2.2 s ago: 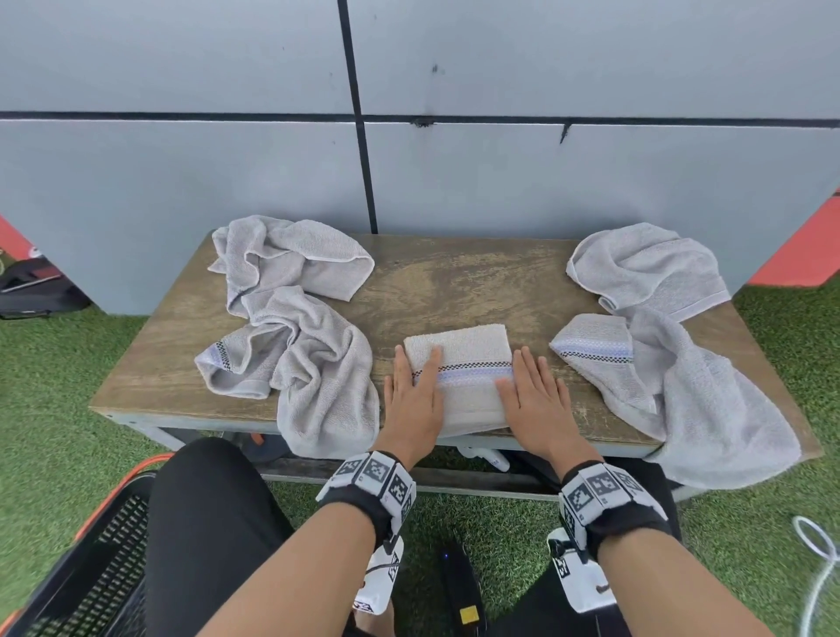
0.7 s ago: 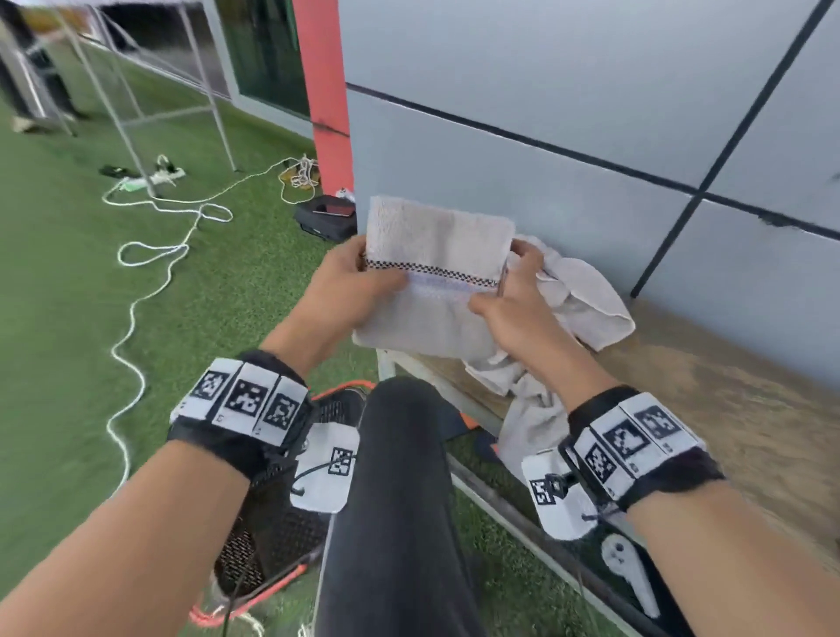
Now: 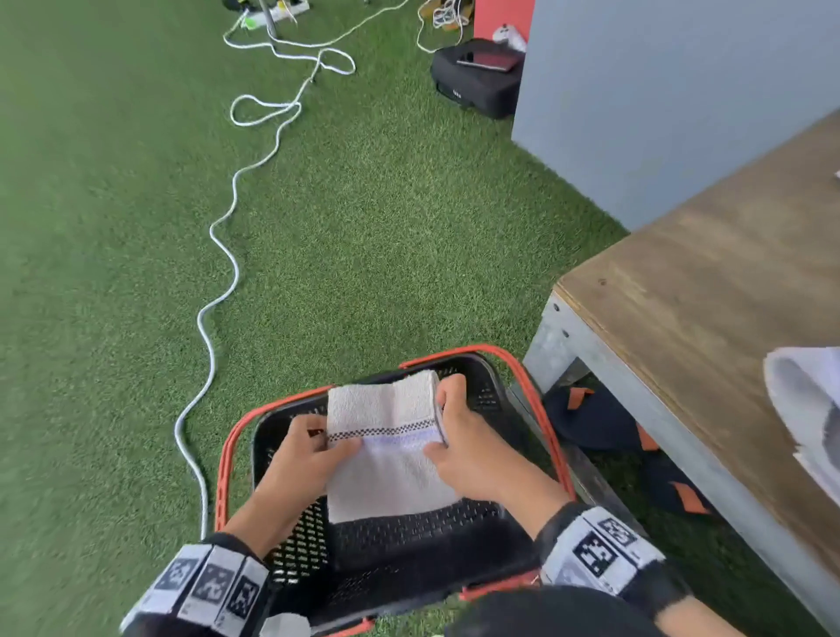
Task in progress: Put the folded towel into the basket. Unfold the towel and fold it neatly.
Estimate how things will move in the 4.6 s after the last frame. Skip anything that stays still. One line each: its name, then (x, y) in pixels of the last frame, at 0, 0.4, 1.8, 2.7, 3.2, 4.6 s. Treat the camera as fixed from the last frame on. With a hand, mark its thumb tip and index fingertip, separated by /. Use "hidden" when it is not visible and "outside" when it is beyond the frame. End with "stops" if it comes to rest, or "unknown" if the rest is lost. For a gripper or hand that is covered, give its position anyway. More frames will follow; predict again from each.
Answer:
grey towel with checkered stripe: (386, 445) (360, 470) (342, 494) hidden hidden hidden
grey towel with checkered stripe: (810, 405) (810, 405) (810, 405) outside outside outside
left hand: (361, 438)/(341, 419) (334, 473)/(341, 452) (418, 303)/(426, 312) outside unknown
right hand: (437, 440)/(441, 412) (396, 464)/(380, 451) (494, 276)/(493, 297) outside unknown

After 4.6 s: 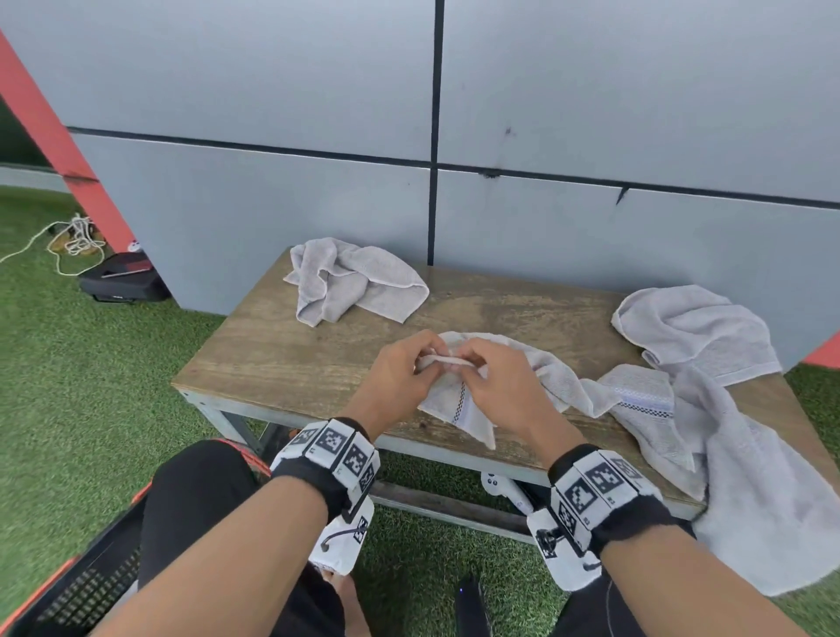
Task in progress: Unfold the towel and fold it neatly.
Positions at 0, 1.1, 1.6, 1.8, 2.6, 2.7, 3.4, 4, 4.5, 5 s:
grey towel with checkered stripe: (518, 370) (504, 430) (503, 372) (515, 362) (495, 430) (495, 427) (522, 318) (525, 211) (518, 148) (519, 157)
left hand: (443, 364)/(446, 362) (492, 398)/(504, 354) (477, 348)/(430, 342) (473, 351)/(426, 341) (457, 380)/(446, 375) (453, 371)/(444, 366) (509, 268)/(499, 267) (474, 145)/(452, 166) (476, 98)/(491, 96) (476, 93)/(488, 104)
right hand: (458, 362)/(451, 364) (487, 365)/(471, 362) (580, 330)/(579, 345) (613, 293)/(603, 299) (564, 406)/(559, 413) (566, 401)/(561, 408) (580, 275)/(569, 279) (624, 156)/(628, 165) (628, 102)/(629, 106) (640, 75)/(640, 82)

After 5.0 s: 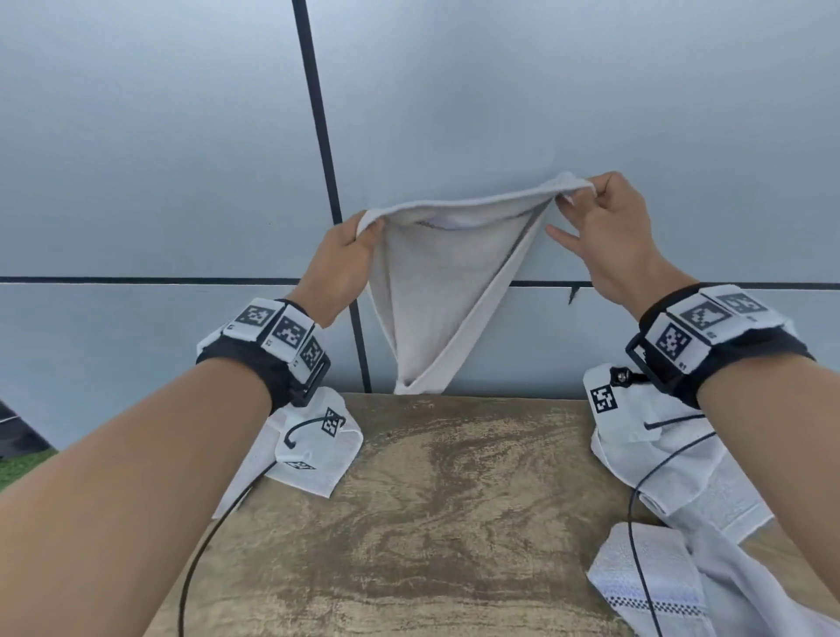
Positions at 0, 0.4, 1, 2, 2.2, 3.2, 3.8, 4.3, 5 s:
grey towel with checkered stripe: (446, 276) (452, 319) (437, 324) (457, 544) (467, 595) outside (461, 570) (460, 578) (457, 620)
left hand: (375, 217)/(395, 225) (376, 251)/(392, 258) (355, 255)/(372, 262) (337, 542)/(259, 566) (329, 563)/(246, 601) (342, 521)/(302, 557) (374, 447)/(367, 449) (373, 458)/(373, 464) (345, 524)/(326, 546)
right hand: (573, 183)/(576, 192) (562, 220)/(561, 230) (566, 238)/(566, 243) (645, 546)/(661, 567) (676, 585)/(681, 605) (602, 525)/(603, 540) (538, 447)/(542, 454) (529, 468)/(530, 469) (571, 541)/(554, 526)

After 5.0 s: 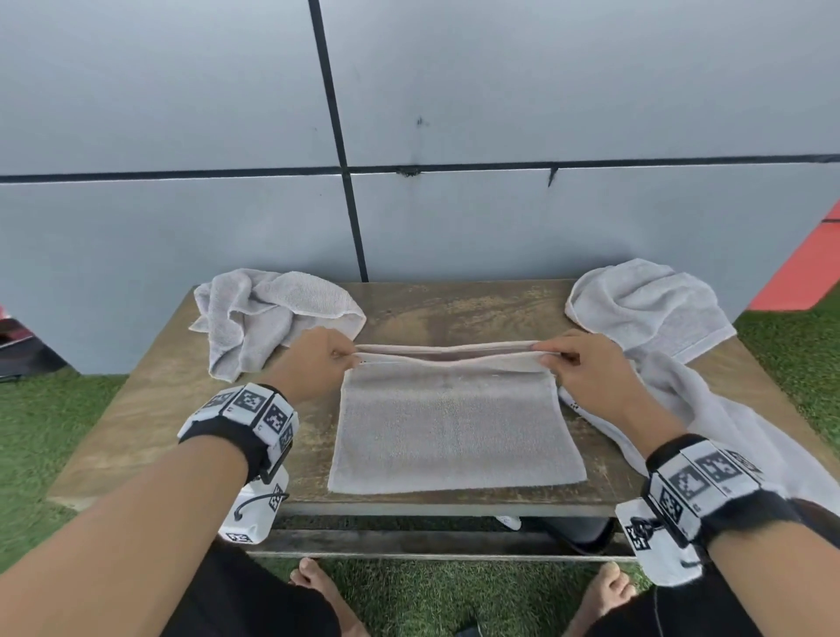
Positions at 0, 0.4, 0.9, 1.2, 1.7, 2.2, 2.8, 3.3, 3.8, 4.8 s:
grey towel with checkered stripe: (454, 418) (453, 417) (457, 419) (455, 418) (453, 415) (453, 263) (443, 410) (445, 420) (449, 407) (446, 399)
left hand: (359, 359)/(345, 373) (345, 356)/(343, 356) (341, 360)/(346, 357) (334, 355)/(343, 353) (328, 347)/(338, 345) (284, 150)/(300, 157) (304, 442)/(313, 442) (328, 397)/(333, 399) (347, 360)/(354, 363) (353, 348)/(352, 352)
right hand: (544, 355)/(531, 349) (559, 355)/(572, 352) (577, 353)/(578, 354) (576, 349)/(578, 350) (577, 347)/(572, 341) (616, 135)/(609, 139) (573, 430)/(570, 429) (560, 402)/(558, 404) (542, 378)/(539, 381) (527, 356)/(530, 363)

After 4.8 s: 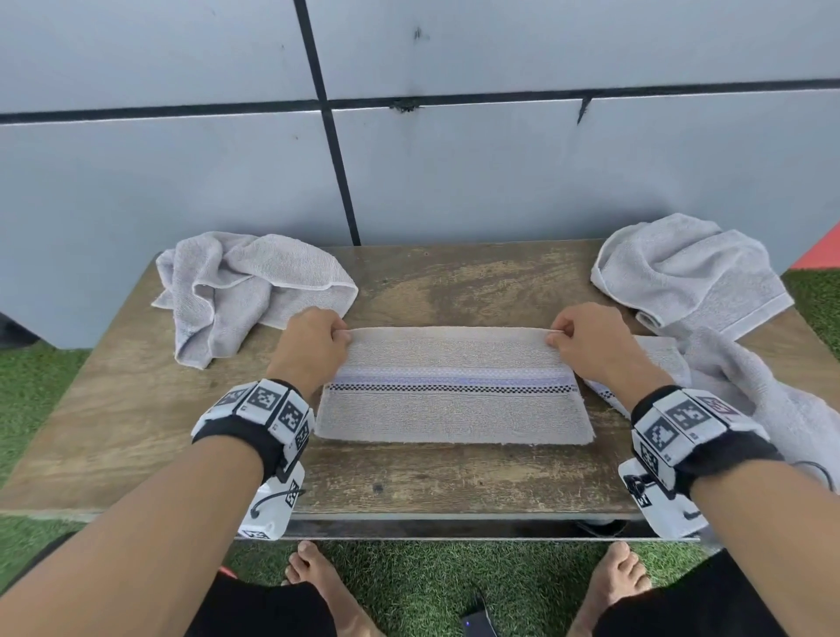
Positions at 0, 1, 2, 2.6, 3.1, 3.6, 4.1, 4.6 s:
grey towel with checkered stripe: (453, 385) (435, 305) (437, 400) (436, 393) (437, 391) (433, 392) (428, 392) (431, 398)
left hand: (343, 327)/(342, 331) (284, 320)/(287, 307) (309, 426)/(301, 448) (437, 379)/(441, 339) (427, 382)/(418, 338) (374, 378)/(363, 336) (341, 382)/(330, 342) (338, 394)/(322, 355)
right hand: (548, 335)/(551, 343) (592, 316)/(585, 309) (566, 434)/(604, 446) (455, 373)/(459, 342) (460, 383)/(464, 342) (468, 383)/(489, 336) (492, 378)/(519, 338) (508, 385)/(523, 362)

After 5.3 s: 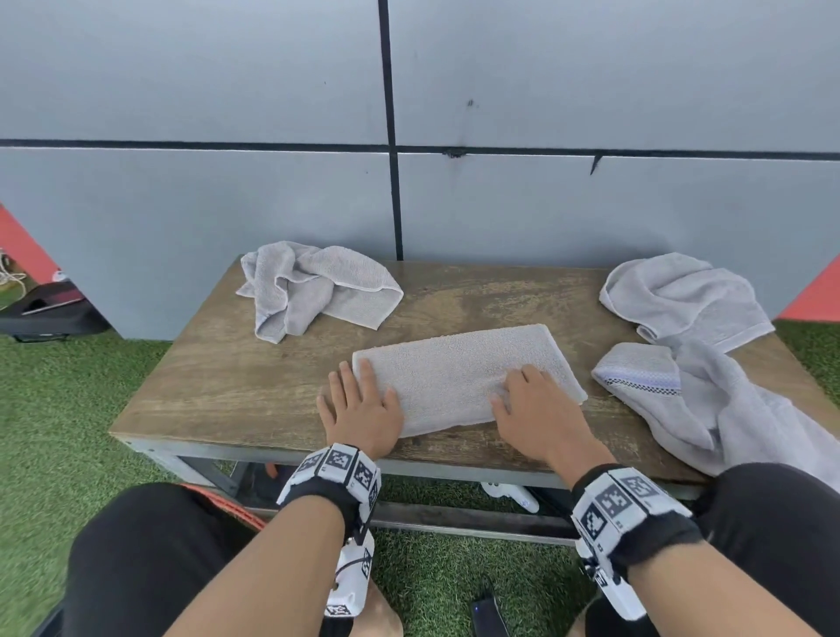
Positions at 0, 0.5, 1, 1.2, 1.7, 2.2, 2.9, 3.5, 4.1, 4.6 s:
grey towel with checkered stripe: (462, 378) (461, 376) (457, 371) (455, 373) (456, 377) (451, 381) (457, 392) (451, 397) (452, 394) (455, 391)
left hand: (390, 388)/(362, 358) (410, 413)/(374, 386) (416, 426)/(384, 395) (398, 413)/(392, 386) (368, 426)/(393, 400) (386, 440)/(393, 433) (436, 404)/(427, 399) (426, 372)/(399, 394) (427, 365)/(408, 383) (457, 383)/(449, 352)
right hand: (498, 391)/(506, 386) (494, 425)/(499, 412) (490, 417)/(498, 371) (490, 420)/(484, 372) (491, 433)/(477, 394) (488, 418)/(492, 369) (480, 399)/(473, 409) (483, 381)/(479, 388) (492, 375)/(499, 396) (463, 401)/(459, 361)

